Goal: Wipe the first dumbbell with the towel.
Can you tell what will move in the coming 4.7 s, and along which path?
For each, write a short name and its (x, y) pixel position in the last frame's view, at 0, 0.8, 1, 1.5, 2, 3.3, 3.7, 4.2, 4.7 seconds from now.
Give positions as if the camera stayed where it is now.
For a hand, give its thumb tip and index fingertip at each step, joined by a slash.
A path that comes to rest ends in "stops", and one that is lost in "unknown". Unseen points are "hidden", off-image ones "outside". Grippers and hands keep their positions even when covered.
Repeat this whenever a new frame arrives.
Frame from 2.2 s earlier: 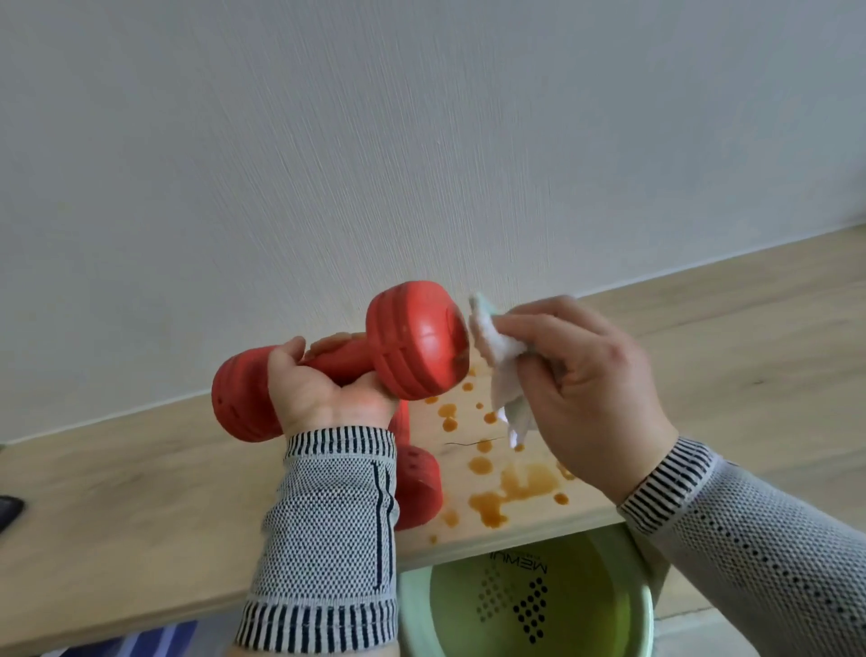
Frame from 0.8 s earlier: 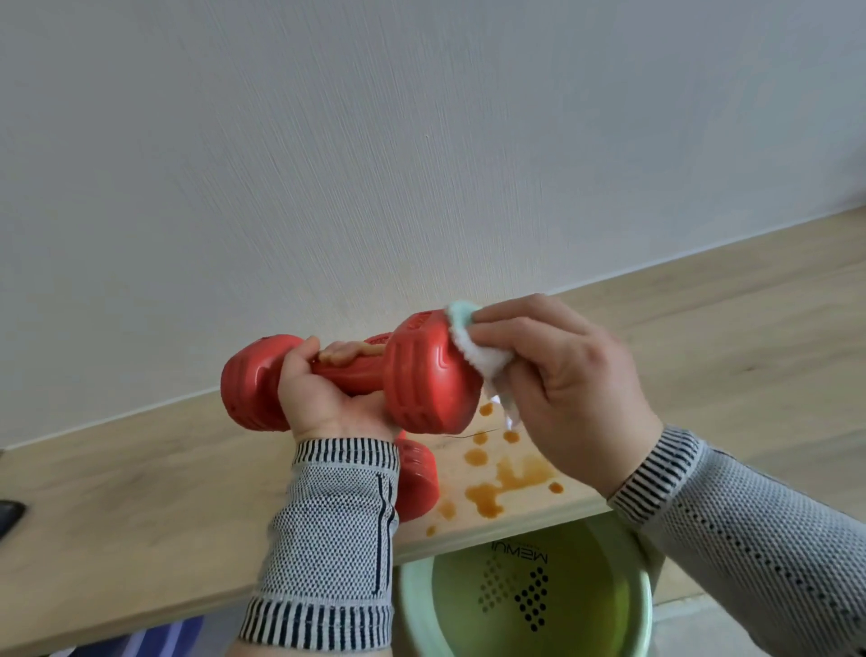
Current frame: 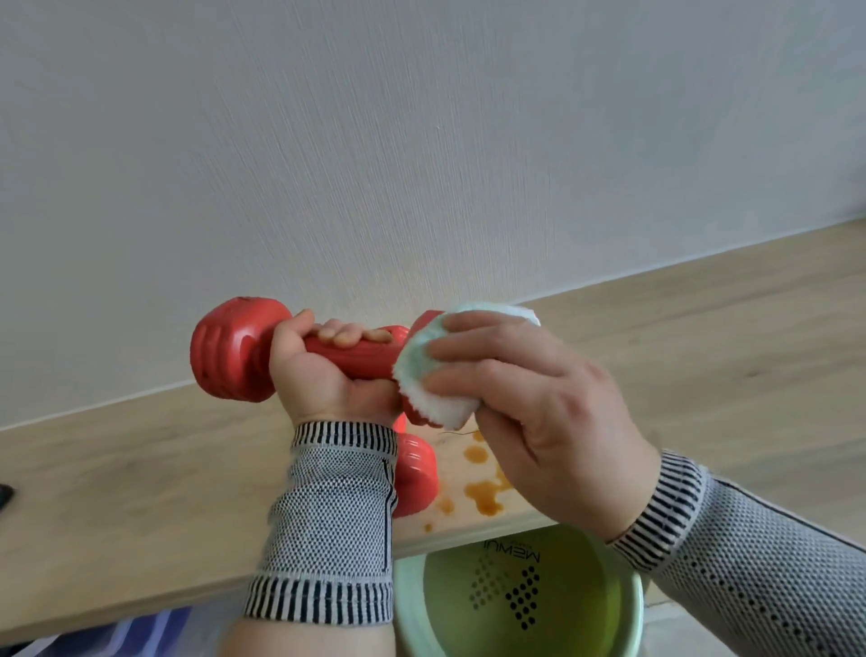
red dumbbell: (344, 356) (358, 347) (364, 346) (389, 341) (368, 354) (363, 332) (356, 335) (340, 342) (380, 330)
white and mint green towel: (444, 366) (468, 363) (469, 367) (516, 337) (493, 340) (503, 345) (493, 362) (480, 362) (511, 332)
left hand: (322, 301)/(318, 327) (339, 290)/(335, 316) (346, 285)/(345, 312) (383, 275)/(378, 306) (346, 296)/(343, 322) (354, 265)/(354, 294) (351, 271)/(345, 295) (327, 283)/(323, 309) (389, 269)/(377, 295)
right hand: (477, 366)/(433, 364) (460, 357)/(468, 300) (442, 375)/(457, 306) (481, 322)/(468, 369) (464, 342)/(455, 328) (491, 341)/(473, 340) (478, 373)/(458, 339) (453, 388)/(468, 294) (480, 322)/(461, 362)

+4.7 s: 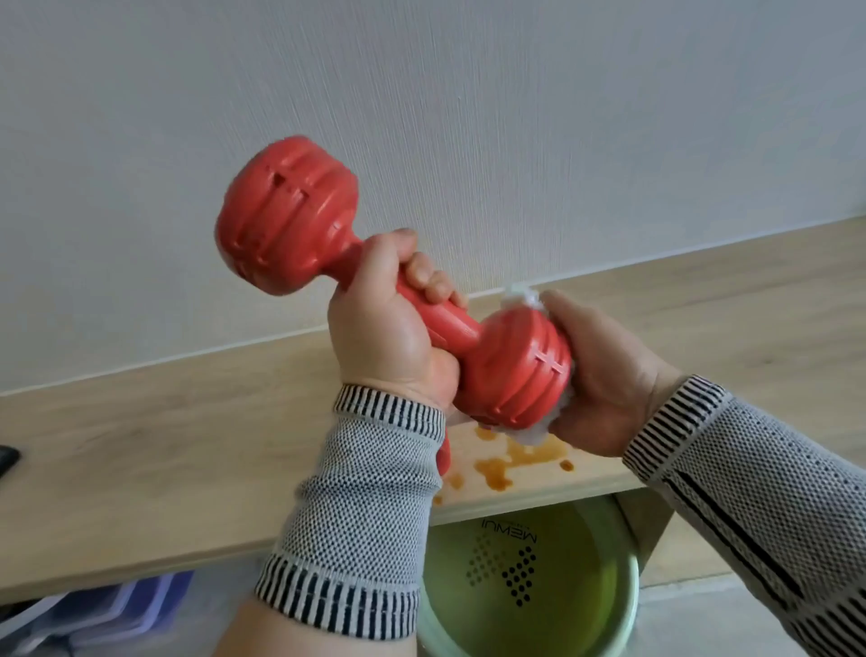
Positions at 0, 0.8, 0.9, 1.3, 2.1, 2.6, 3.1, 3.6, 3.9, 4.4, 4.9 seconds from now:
red dumbbell: (403, 298) (375, 317) (382, 320) (405, 313) (386, 314) (428, 323) (463, 319) (539, 295) (580, 258) (556, 293) (599, 255)
white and mint green towel: (533, 306) (520, 328) (541, 339) (484, 324) (530, 331) (517, 338) (499, 366) (547, 328) (581, 304) (571, 324) (596, 286)
left hand: (413, 236)/(402, 261) (353, 267)/(341, 297) (367, 262)/(354, 290) (417, 265)/(409, 288) (371, 266)/(361, 293) (443, 260)/(424, 278) (495, 264)/(490, 276) (483, 311)/(507, 307) (502, 318)/(525, 317) (502, 311)/(488, 323) (604, 318)/(573, 347)
right hand: (503, 295)/(480, 337) (507, 251)/(446, 295) (484, 254)/(464, 322) (463, 344)/(451, 303) (529, 280)/(470, 305) (477, 355)/(477, 364) (475, 381)/(498, 373) (509, 339)/(513, 344) (540, 299)/(536, 303) (536, 337)/(528, 332) (560, 283)/(554, 290)

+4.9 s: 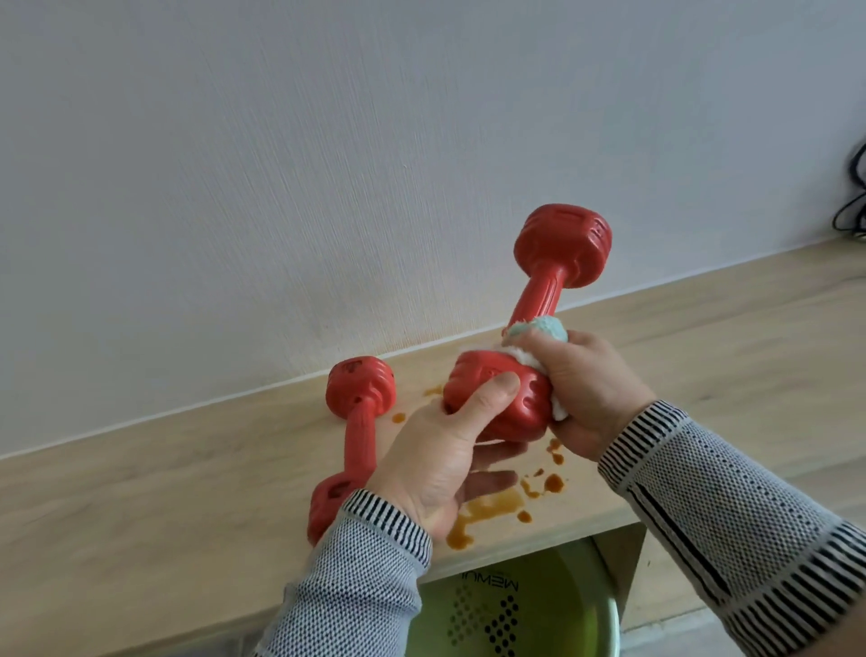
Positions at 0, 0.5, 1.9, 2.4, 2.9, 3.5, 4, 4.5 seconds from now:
red dumbbell: (532, 314) (540, 335) (491, 334) (504, 392) (522, 324) (475, 347) (373, 348) (356, 343)
white and mint green towel: (533, 341) (526, 360) (507, 382) (495, 401) (519, 316) (499, 327) (574, 329) (544, 363)
left hand: (533, 378)/(517, 400) (555, 437)/(475, 351) (448, 347)/(430, 340) (495, 366)/(452, 320) (490, 367)/(494, 360) (524, 373)/(483, 351) (415, 348)/(413, 349) (397, 326)/(391, 335)
right hand: (500, 340)/(496, 346) (478, 342)/(480, 362) (488, 399)/(487, 397) (478, 416)/(472, 378) (482, 319)/(496, 317) (459, 328)/(469, 330) (575, 268)/(552, 306) (554, 290)/(494, 336)

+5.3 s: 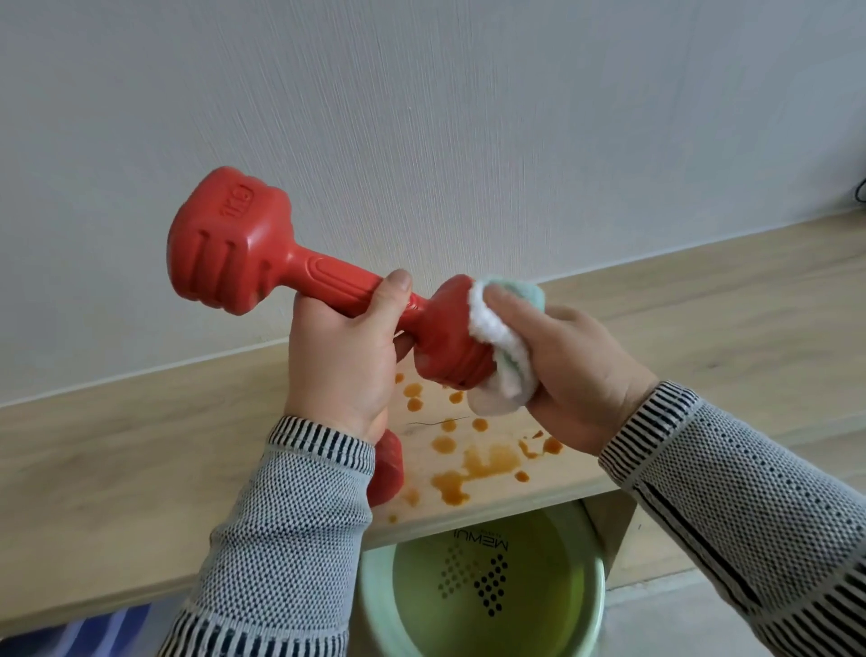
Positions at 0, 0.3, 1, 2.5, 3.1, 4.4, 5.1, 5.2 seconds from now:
red dumbbell: (352, 291) (327, 285) (312, 296) (342, 288) (327, 296) (324, 307) (333, 312) (332, 309)
white and mint green towel: (505, 345) (528, 344) (531, 359) (518, 367) (472, 380) (467, 354) (463, 354) (473, 340)
left hand: (400, 273)/(376, 284) (373, 256)/(367, 271) (348, 257)/(326, 262) (365, 260)/(356, 261) (342, 264)/(332, 267) (336, 268)/(332, 273) (353, 281)/(342, 284) (349, 278)/(339, 282)
right hand: (476, 303)/(458, 326) (502, 323)/(469, 320) (499, 322)/(485, 333) (481, 320)/(477, 340) (450, 340)/(465, 366) (466, 367)/(448, 344) (479, 360)/(448, 353) (489, 347)/(460, 335)

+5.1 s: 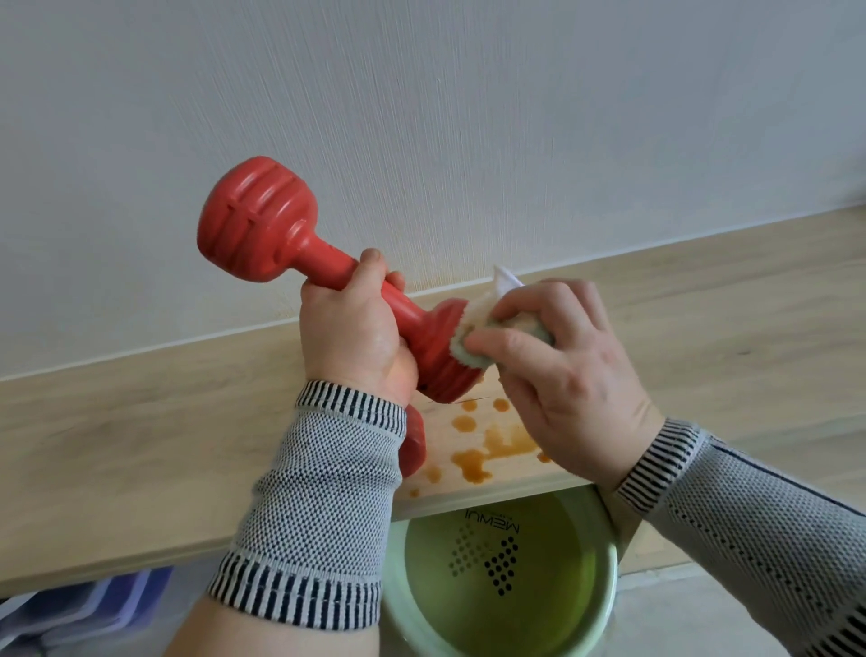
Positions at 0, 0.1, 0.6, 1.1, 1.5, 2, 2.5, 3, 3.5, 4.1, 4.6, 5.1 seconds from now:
red dumbbell: (359, 284) (357, 282) (354, 288) (362, 289) (368, 292) (365, 297) (362, 295) (360, 297) (360, 298) (351, 300) (356, 302) (344, 308)
white and mint green towel: (491, 329) (502, 315) (495, 319) (487, 327) (496, 317) (487, 329) (477, 341) (493, 323) (465, 347) (472, 339) (501, 309) (488, 311)
left hand: (379, 254)/(368, 256) (375, 250)/(365, 255) (373, 255)/(365, 257) (383, 255)/(375, 262) (385, 261)/(378, 268) (363, 248)/(369, 262) (360, 250)/(366, 256) (364, 251)/(367, 260) (368, 248)/(367, 259) (363, 252)/(363, 267) (359, 255)/(360, 269) (340, 259)/(344, 271)
right hand: (508, 336)/(476, 328) (519, 323)/(489, 310) (510, 326)/(479, 316) (507, 338)/(472, 334) (512, 323)/(483, 320) (503, 337)/(470, 334) (492, 348)/(460, 351) (509, 330)/(478, 330) (478, 363)/(447, 364) (482, 354)/(454, 352) (513, 318)/(481, 308) (511, 326)/(472, 317)

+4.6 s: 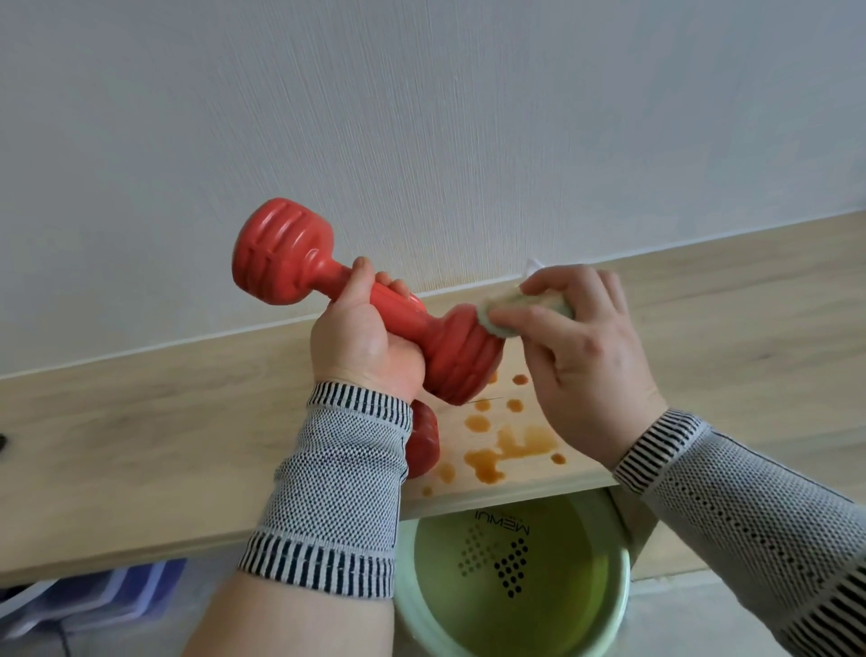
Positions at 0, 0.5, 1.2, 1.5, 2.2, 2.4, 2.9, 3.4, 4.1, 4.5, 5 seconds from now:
red dumbbell: (372, 301) (361, 307) (355, 304) (351, 305) (351, 304) (355, 302) (358, 304) (366, 319) (363, 318) (362, 319) (373, 321)
white and mint green towel: (517, 309) (504, 311) (542, 287) (504, 316) (527, 302) (547, 302) (492, 328) (491, 329) (480, 339) (479, 336) (496, 317)
left hand: (376, 254)/(376, 268) (357, 258)/(361, 270) (346, 226)/(354, 266) (363, 238)/(356, 275) (362, 242)/(355, 272) (322, 219)/(352, 271) (318, 221)/(356, 256) (358, 241)/(362, 281) (357, 242)/(364, 282) (357, 244)/(362, 283) (372, 252)/(371, 287)
right hand: (529, 318)/(497, 308) (527, 326)/(488, 317) (569, 294)/(533, 277) (522, 326)/(480, 320) (542, 310)/(503, 286) (553, 287)/(551, 269) (517, 341)/(481, 317) (514, 333)/(480, 331) (508, 339)/(477, 345) (506, 343)/(475, 345) (525, 319)/(494, 322)

